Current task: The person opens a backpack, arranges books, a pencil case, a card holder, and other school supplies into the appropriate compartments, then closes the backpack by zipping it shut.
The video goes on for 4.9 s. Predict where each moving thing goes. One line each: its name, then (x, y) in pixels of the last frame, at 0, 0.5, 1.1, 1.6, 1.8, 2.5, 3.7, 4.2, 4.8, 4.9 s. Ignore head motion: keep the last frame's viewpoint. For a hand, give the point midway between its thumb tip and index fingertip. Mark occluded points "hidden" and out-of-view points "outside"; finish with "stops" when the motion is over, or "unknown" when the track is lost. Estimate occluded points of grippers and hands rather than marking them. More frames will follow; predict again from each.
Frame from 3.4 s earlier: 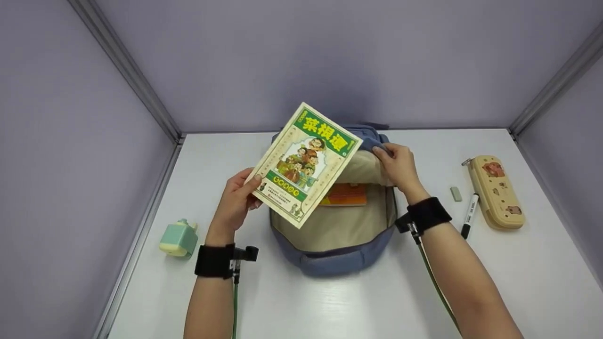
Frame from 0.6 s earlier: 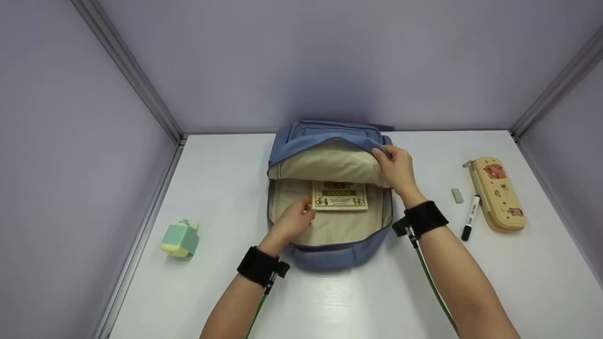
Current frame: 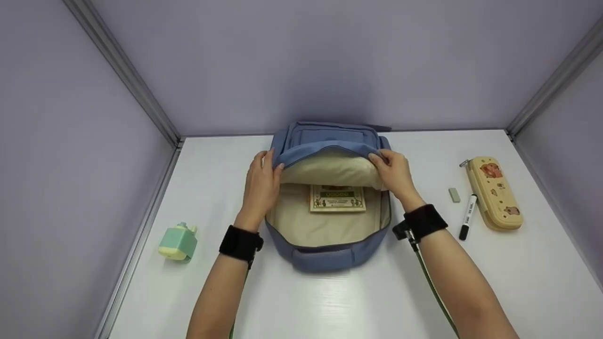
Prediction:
left hand: (280, 157) (281, 173) (281, 202) (286, 222) (286, 226) (300, 222) unknown
right hand: (375, 159) (373, 166) (373, 182) (376, 203) (376, 209) (374, 204) (349, 211) (379, 180) (393, 190) (394, 190)

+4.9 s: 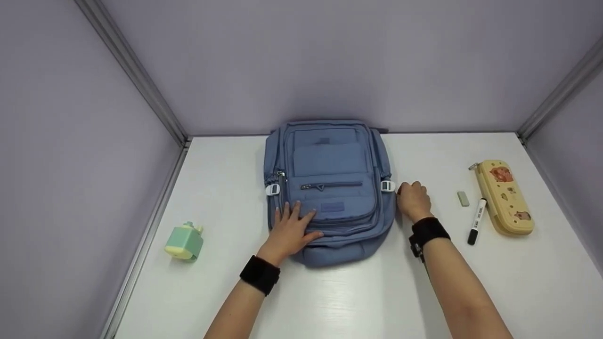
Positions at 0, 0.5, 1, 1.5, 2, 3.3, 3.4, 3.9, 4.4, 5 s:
right hand: (401, 193) (398, 189) (398, 195) (402, 207) (408, 224) (401, 248) (398, 250) (371, 256) (345, 258) (348, 253)

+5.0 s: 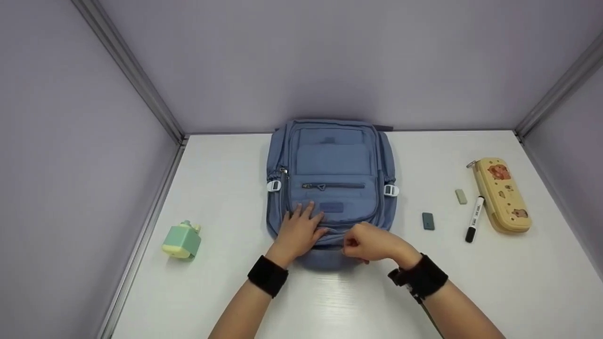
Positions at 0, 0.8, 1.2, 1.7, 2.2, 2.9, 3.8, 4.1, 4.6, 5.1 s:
left hand: (327, 219) (342, 243) (341, 247) (322, 253) (306, 252) (286, 245) (266, 223) (263, 220) (261, 213) (271, 216)
right hand: (347, 251) (349, 249) (349, 239) (357, 240) stops

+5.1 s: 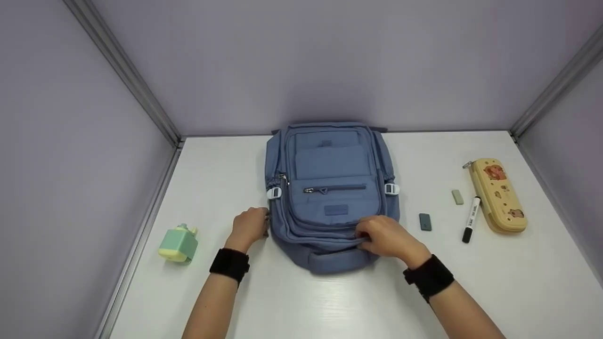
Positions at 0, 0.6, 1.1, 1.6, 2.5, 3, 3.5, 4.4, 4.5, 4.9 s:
blue backpack: (332, 196) (332, 196) (332, 196) (332, 196) (332, 195) (332, 196) (330, 196) (333, 209) stops
left hand: (268, 218) (271, 217) (267, 210) (264, 197) (266, 190) (304, 193) (313, 204) (313, 217) (308, 210) (286, 182)
right hand: (358, 242) (324, 240) (330, 246) (329, 245) (328, 242) (348, 203) (355, 200) (359, 216) (359, 216) unknown

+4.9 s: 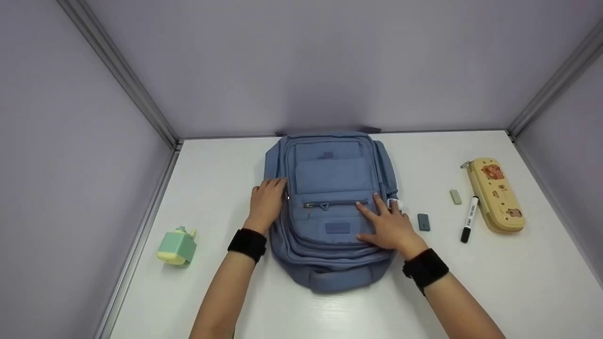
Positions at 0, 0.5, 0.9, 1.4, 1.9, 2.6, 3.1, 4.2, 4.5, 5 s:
left hand: (285, 183) (279, 187) (278, 192) (279, 193) (283, 196) (286, 222) (284, 225) (287, 220) (286, 212) (291, 227)

